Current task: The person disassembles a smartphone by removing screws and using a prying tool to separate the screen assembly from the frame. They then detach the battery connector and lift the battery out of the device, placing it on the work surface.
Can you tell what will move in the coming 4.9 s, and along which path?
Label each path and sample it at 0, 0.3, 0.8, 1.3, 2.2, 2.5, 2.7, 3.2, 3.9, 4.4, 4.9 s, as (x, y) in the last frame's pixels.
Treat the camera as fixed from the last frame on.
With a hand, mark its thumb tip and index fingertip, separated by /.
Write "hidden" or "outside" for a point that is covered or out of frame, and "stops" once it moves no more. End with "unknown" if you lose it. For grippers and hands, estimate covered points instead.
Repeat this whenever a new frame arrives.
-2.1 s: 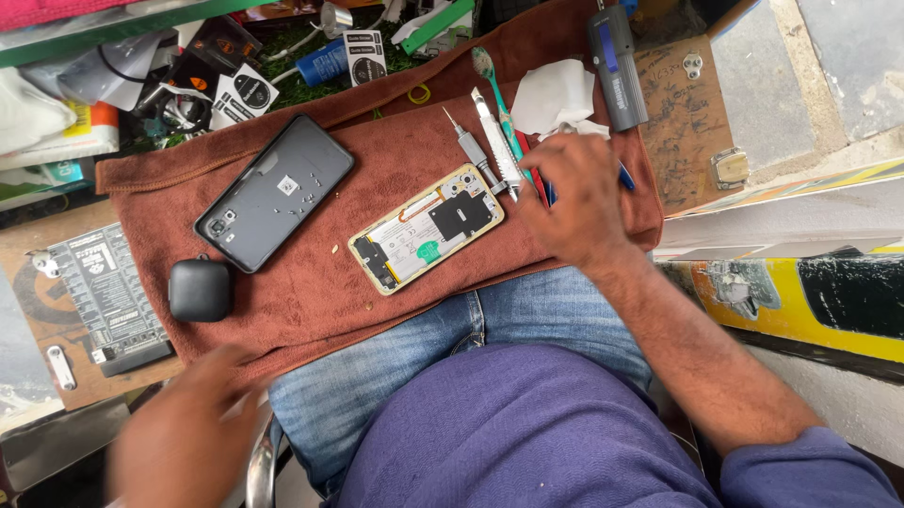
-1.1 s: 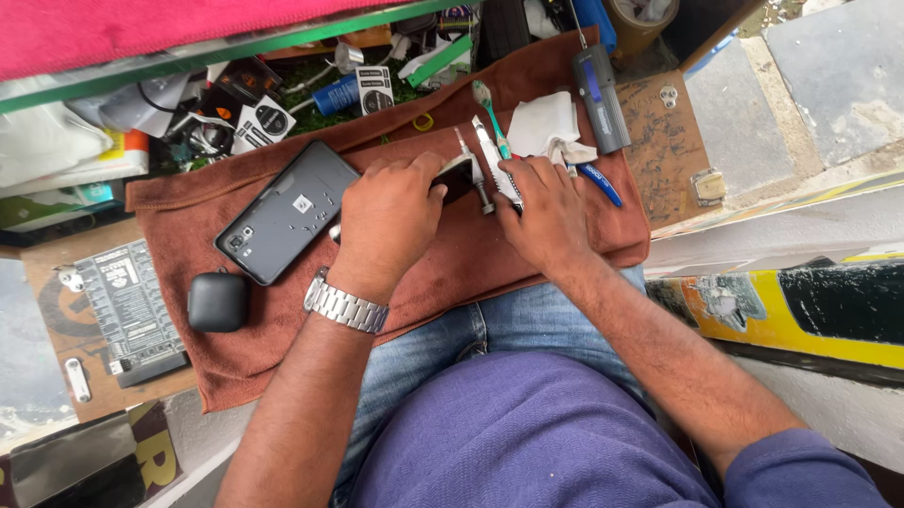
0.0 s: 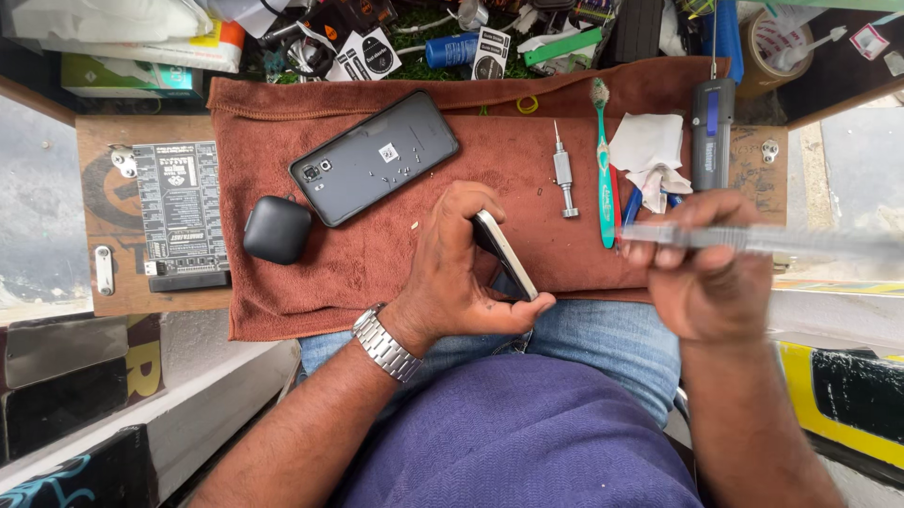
smartphone with cream frame and exposed back: (503, 258) (513, 267) (513, 269) (509, 266) (503, 267) (422, 253) (410, 261) (404, 253) (402, 253) (342, 279) (393, 245)
silver utility knife: (756, 240) (634, 310) (616, 334) (596, 352) (575, 234) (512, 207) stops
left hand: (543, 299)/(498, 214) (550, 298)/(504, 224) (543, 302)/(504, 228) (544, 299)/(506, 231) (560, 308)/(517, 223) (504, 274)/(468, 179) (491, 284)/(468, 187) (483, 268)/(451, 186) (479, 269)/(443, 195) (432, 281)/(380, 205) (480, 262)/(441, 177)
right hand: (715, 245)/(686, 228) (566, 282)/(571, 253) (545, 290)/(556, 265) (537, 291)/(547, 275) (558, 190)/(562, 170) (521, 205)/(524, 173) (483, 223)/(480, 194) (471, 216)/(474, 182) (467, 213)/(470, 180) (395, 237)/(399, 214) (430, 206)/(429, 191)

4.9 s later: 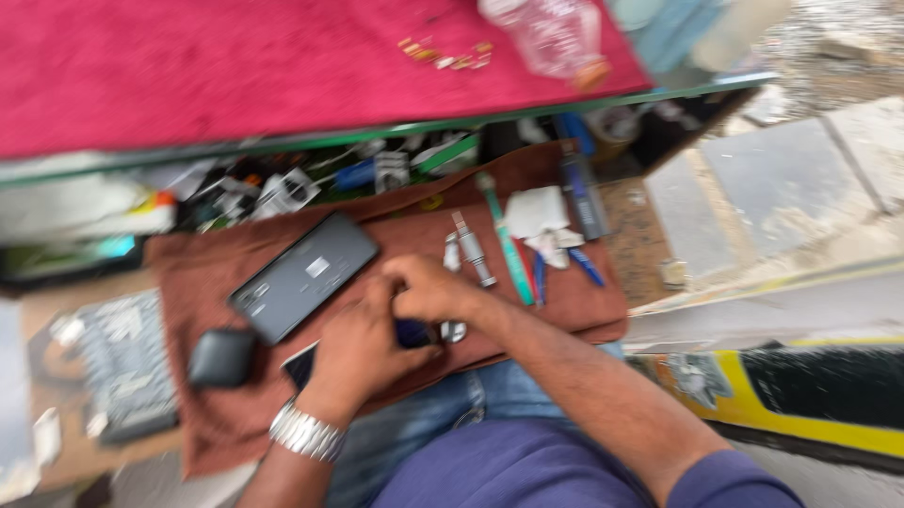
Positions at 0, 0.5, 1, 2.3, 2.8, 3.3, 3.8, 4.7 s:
smartphone with cream frame and exposed back: (359, 347) (331, 354) (354, 352) (351, 347) (421, 355) (453, 410) (454, 409) (459, 416)
silver utility knife: (452, 289) (452, 289) (452, 289) (452, 289) (600, 321) (605, 385) (606, 385) (576, 446)
left hand: (435, 348)/(389, 283) (406, 348)/(347, 295) (428, 349)/(382, 295) (426, 343)/(372, 283) (394, 302)/(388, 291) (479, 379)/(483, 354) (479, 379)/(458, 365) (488, 379)/(454, 369)
right hand: (387, 308)/(385, 294) (392, 287)/(379, 278) (409, 300)/(400, 292) (430, 290)/(447, 253) (567, 337)/(561, 323) (557, 383)/(549, 356) (550, 381)/(543, 360) (524, 393)/(533, 376)

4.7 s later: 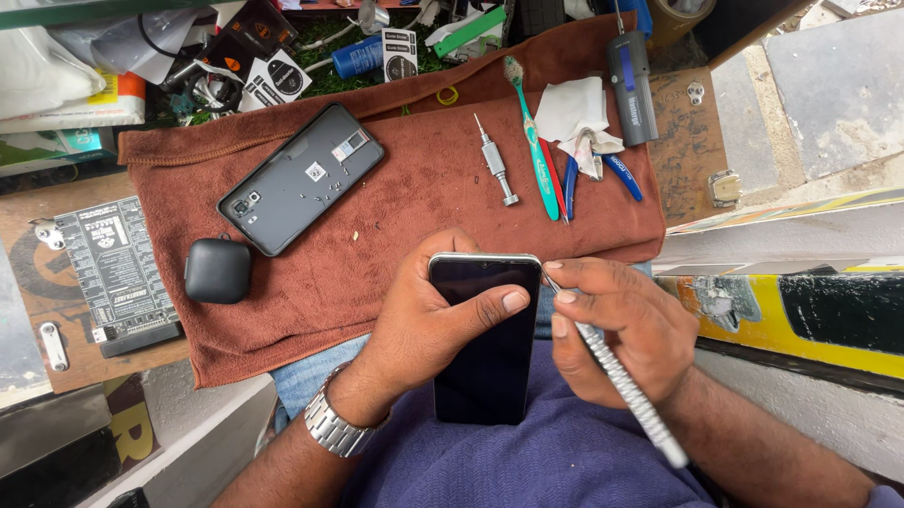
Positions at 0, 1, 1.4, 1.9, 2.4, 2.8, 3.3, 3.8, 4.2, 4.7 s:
smartphone with cream frame and exposed back: (483, 339) (486, 344) (484, 338) (402, 265) (398, 265) (392, 260) (399, 261) (395, 256) (387, 255) (387, 251)
silver utility knife: (617, 373) (641, 388) (632, 390) (537, 307) (529, 304) (493, 339) (534, 311) (542, 311) (517, 329) (533, 296)
left hand: (517, 299)/(477, 287) (526, 315)/(486, 305) (516, 301)/(474, 292) (348, 203)/(358, 184) (352, 204)/(363, 200) (364, 204)/(356, 208) (365, 206)/(356, 207) (352, 202)/(353, 196) (361, 202)/(352, 202) (352, 194)/(347, 193)
right hand: (559, 314)/(570, 297) (576, 332)/(592, 318) (563, 326)/(577, 306) (477, 286)/(489, 257) (469, 281)/(480, 254) (447, 296)/(458, 285) (466, 288)/(483, 264) (483, 294)/(496, 273) (465, 298)/(479, 284) (477, 281)/(490, 259)

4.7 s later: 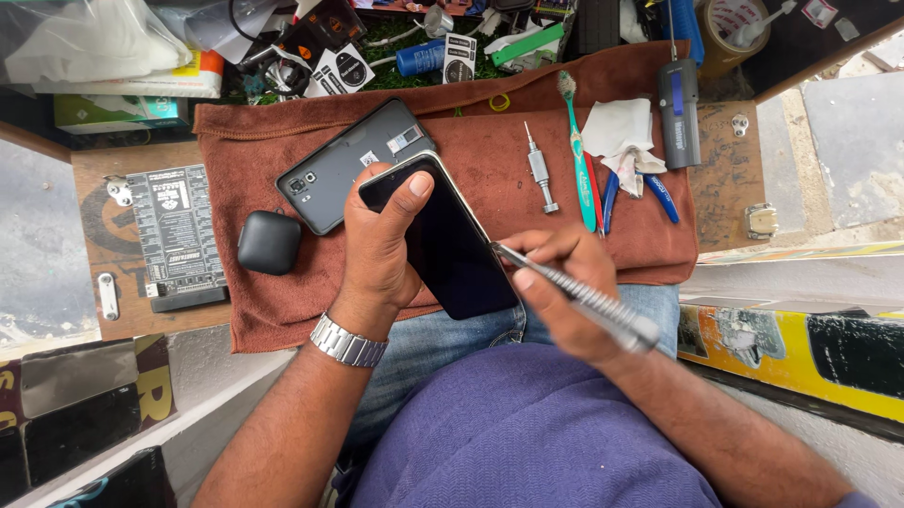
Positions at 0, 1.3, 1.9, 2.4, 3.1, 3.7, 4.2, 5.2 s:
smartphone with cream frame and exposed back: (442, 237) (444, 185) (421, 184) (410, 180) (423, 197) (430, 210) (412, 209) (439, 198)
silver utility knife: (579, 295) (586, 288) (567, 293) (529, 322) (587, 325) (579, 327) (566, 333) (580, 288)
left hand: (420, 178)/(411, 178) (468, 197)/(436, 161) (459, 193)/(410, 165) (448, 188)/(399, 164) (419, 183)/(438, 184) (432, 192)/(452, 203) (419, 195)/(414, 191) (450, 195)/(441, 191)
right hand: (524, 276)/(538, 256) (538, 264)/(548, 241) (516, 266)/(524, 249) (498, 282)/(503, 268) (536, 296)/(557, 272) (527, 302)/(543, 277) (511, 294)/(534, 278) (521, 270)/(544, 242)

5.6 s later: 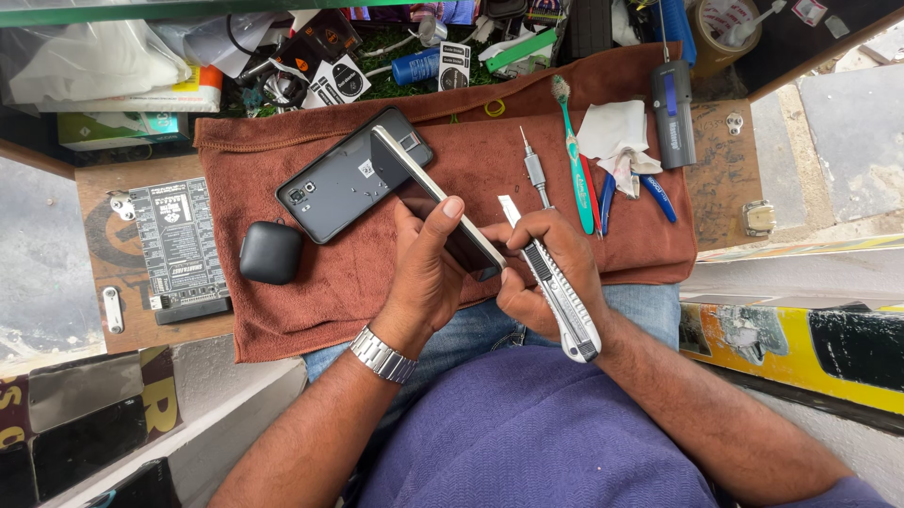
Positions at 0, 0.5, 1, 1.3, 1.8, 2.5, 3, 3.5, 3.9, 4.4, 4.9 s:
smartphone with cream frame and exposed back: (438, 205) (437, 203) (420, 207) (423, 211) (428, 206) (459, 217) (482, 205) (487, 210) (499, 229) (519, 261) (516, 251)
silver utility knife: (552, 282) (535, 286) (519, 296) (529, 302) (524, 294) (525, 307) (514, 299) (523, 308) (570, 294) (603, 295) (571, 295)
left hand: (450, 206)/(437, 201) (450, 206)/(433, 202) (414, 191)/(440, 200) (408, 196)/(441, 206) (425, 200)/(435, 232) (421, 187)/(496, 208) (434, 191)/(487, 196) (433, 194)/(481, 181) (514, 272)/(486, 178) (553, 321)/(540, 246) (549, 297)/(542, 238)
right hand: (509, 273)/(516, 244) (508, 270)/(518, 246) (492, 278)/(501, 266) (487, 290)/(506, 271) (495, 280)/(504, 259) (476, 316)/(506, 282) (468, 289)/(481, 250) (481, 283)/(513, 267) (511, 277)/(560, 245) (548, 278)/(568, 245) (548, 282)/(561, 237)

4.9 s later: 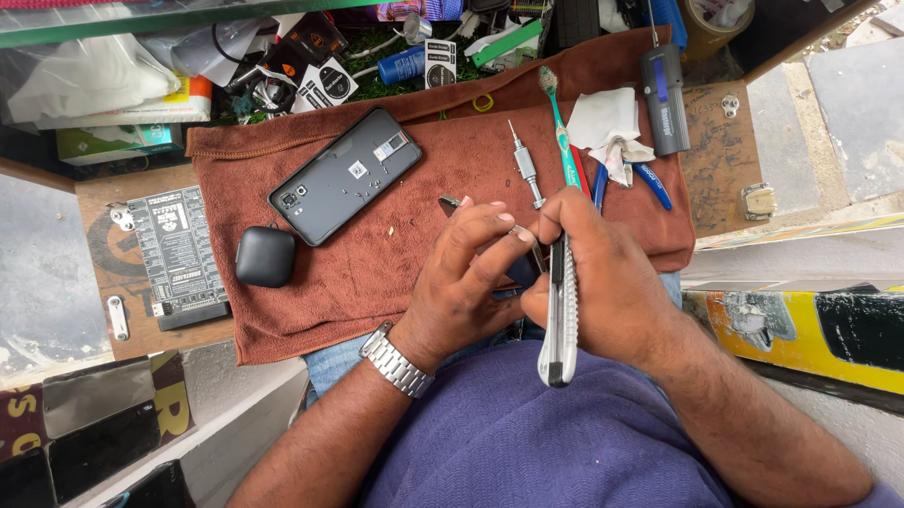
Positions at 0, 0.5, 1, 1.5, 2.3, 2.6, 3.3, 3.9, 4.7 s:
smartphone with cream frame and exposed back: (506, 251) (502, 252) (437, 230) (482, 341) (491, 363) (490, 362) (490, 363) (493, 363) (483, 366)
silver utility knife: (562, 294) (545, 294) (608, 278) (639, 231) (628, 349) (622, 350) (619, 362) (652, 282) (614, 343)
left hand: (542, 295)/(529, 237) (541, 290)/(525, 225) (421, 231)/(399, 161) (418, 206)/(525, 230) (460, 233)/(545, 265) (459, 232)/(543, 265) (464, 233)/(541, 266) (484, 256)/(528, 269) (491, 291)/(519, 272)
right hand: (539, 281)/(549, 236) (533, 281)/(550, 237) (547, 260)/(581, 235) (590, 205)/(607, 180) (550, 317)/(572, 299) (548, 317)/(568, 299) (573, 322)/(567, 300) (566, 280)/(586, 264) (544, 317)/(552, 299)

